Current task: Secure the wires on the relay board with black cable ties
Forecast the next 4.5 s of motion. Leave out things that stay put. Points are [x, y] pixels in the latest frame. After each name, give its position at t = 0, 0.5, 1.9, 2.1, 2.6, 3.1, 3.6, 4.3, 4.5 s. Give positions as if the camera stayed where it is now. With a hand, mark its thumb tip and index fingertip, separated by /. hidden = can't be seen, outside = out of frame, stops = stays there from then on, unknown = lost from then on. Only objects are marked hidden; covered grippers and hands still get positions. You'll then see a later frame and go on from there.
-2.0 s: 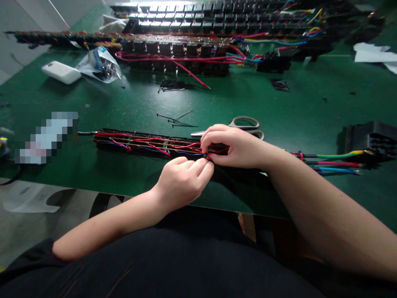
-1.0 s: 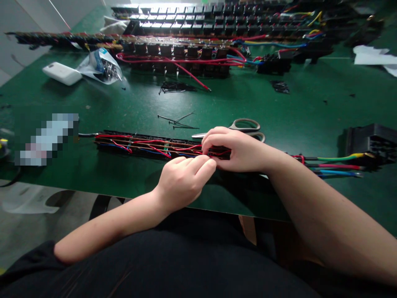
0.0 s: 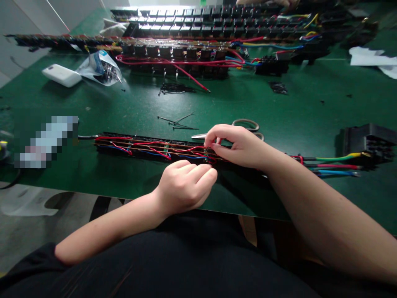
left hand: [211, 174]/[210, 177] [212, 180]/[208, 183] [215, 188]/[213, 188] stops
right hand: [212, 145]/[207, 148] [212, 146]/[206, 148] [205, 151]/[206, 150] [207, 150]/[205, 150] [207, 149]/[201, 148] [207, 148]/[201, 148] [208, 149]/[202, 149] [203, 160]/[203, 150] [203, 160]/[203, 151]

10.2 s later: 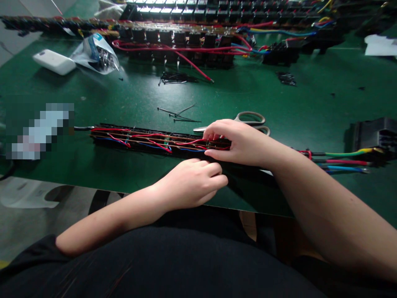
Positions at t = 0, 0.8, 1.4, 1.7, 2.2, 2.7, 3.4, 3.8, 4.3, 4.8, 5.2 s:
long black relay board with colored wires: [208, 147] [208, 147] [214, 147] stops
black cable tie: [187, 121] [187, 121] [187, 121] [187, 121] [187, 121] [189, 121] [192, 118] [212, 127] [216, 132] hidden hidden
left hand: [219, 183]/[217, 182] [219, 183]/[217, 183] [219, 183]/[216, 183] [220, 185]/[216, 185] [168, 114]/[167, 118] [176, 119]/[181, 120] [179, 123]/[183, 119] [204, 125]/[208, 126] [213, 133]/[212, 134] [216, 137]/[217, 138] [212, 135]/[218, 135]
right hand: [206, 152]/[205, 143] [208, 153]/[205, 144] [216, 152]/[212, 144] [215, 151]/[212, 143] [215, 151]/[211, 143] [215, 152]/[211, 143] [213, 152]/[209, 142] [215, 134]/[209, 131] [215, 133]/[212, 133] [216, 134]/[212, 133] [214, 136]/[215, 138]

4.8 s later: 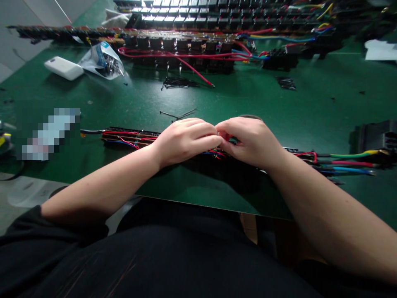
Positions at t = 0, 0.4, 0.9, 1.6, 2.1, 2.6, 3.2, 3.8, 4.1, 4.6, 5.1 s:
right hand: [216, 137]/[212, 136] [215, 139]/[216, 141] [216, 138]/[218, 142] [217, 140]/[221, 143] [219, 140]/[221, 143] [217, 142]/[216, 144] stops

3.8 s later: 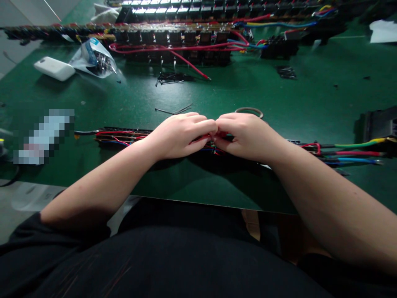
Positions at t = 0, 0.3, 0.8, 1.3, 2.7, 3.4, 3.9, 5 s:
left hand: [209, 136]/[211, 135] [208, 136]/[210, 136] [208, 136]/[210, 136] [205, 136]/[207, 135] [205, 137]/[206, 136] [204, 132]/[205, 134] [204, 133]/[205, 135] [201, 135]/[217, 141]
right hand: [214, 137]/[217, 140] [213, 137]/[216, 140] [213, 137]/[217, 140] [212, 138]/[216, 140] [220, 134]/[210, 140] [219, 132]/[211, 137] [220, 134]/[219, 139] [229, 123]/[218, 116]

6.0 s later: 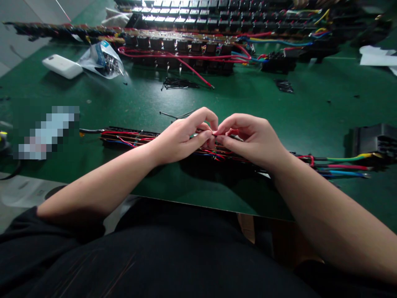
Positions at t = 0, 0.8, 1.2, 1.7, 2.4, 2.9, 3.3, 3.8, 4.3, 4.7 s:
long black relay board with colored wires: [215, 152] [215, 152] [215, 152] [215, 152] [218, 152] [236, 153] [238, 154] [252, 156] stops
black cable tie: [215, 135] [216, 137] [217, 135] [223, 132] [217, 137] [223, 132] [221, 132] [217, 135] [211, 145] [214, 142]
left hand: [207, 133]/[215, 132] [213, 139]/[209, 139] [214, 140]/[212, 142] [208, 146]/[208, 140] [185, 151]/[194, 142] [194, 160]/[207, 137] [180, 150]/[183, 141] [195, 154]/[202, 141] stops
right hand: [215, 139]/[216, 139] [214, 140]/[214, 140] [216, 139]/[217, 134] [219, 131]/[223, 130] [215, 134]/[223, 131] [220, 126]/[229, 125] [217, 129]/[225, 128] [215, 132]/[220, 131] [212, 147]/[215, 147] [214, 143]/[220, 145]

